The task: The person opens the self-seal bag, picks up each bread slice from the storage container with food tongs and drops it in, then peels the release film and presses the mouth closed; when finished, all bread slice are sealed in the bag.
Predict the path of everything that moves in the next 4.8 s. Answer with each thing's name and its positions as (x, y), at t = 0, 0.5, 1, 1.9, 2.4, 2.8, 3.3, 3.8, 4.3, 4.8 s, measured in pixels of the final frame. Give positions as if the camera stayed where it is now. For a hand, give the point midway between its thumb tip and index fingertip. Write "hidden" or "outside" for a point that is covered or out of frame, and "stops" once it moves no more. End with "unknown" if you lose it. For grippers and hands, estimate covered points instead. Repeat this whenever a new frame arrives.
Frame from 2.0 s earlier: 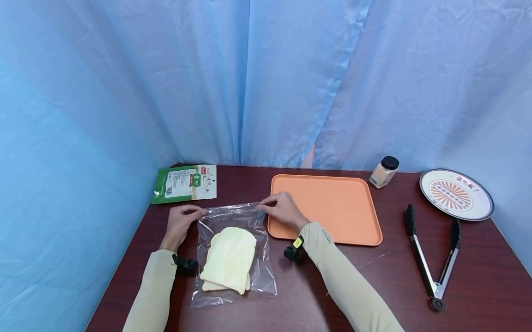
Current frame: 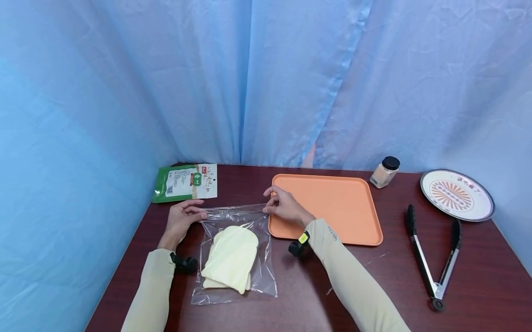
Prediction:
right hand: (268, 202) (241, 203) (222, 215) (226, 215) (242, 213) (251, 212) (261, 209) (265, 208) stops

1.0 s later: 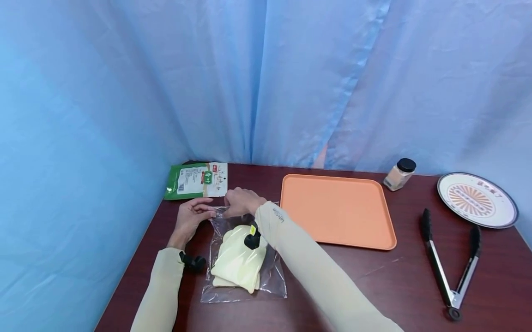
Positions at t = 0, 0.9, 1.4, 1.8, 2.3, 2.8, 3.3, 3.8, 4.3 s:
right hand: (232, 214) (236, 214) (252, 212) (261, 211) (271, 209) (275, 208) (279, 208) stops

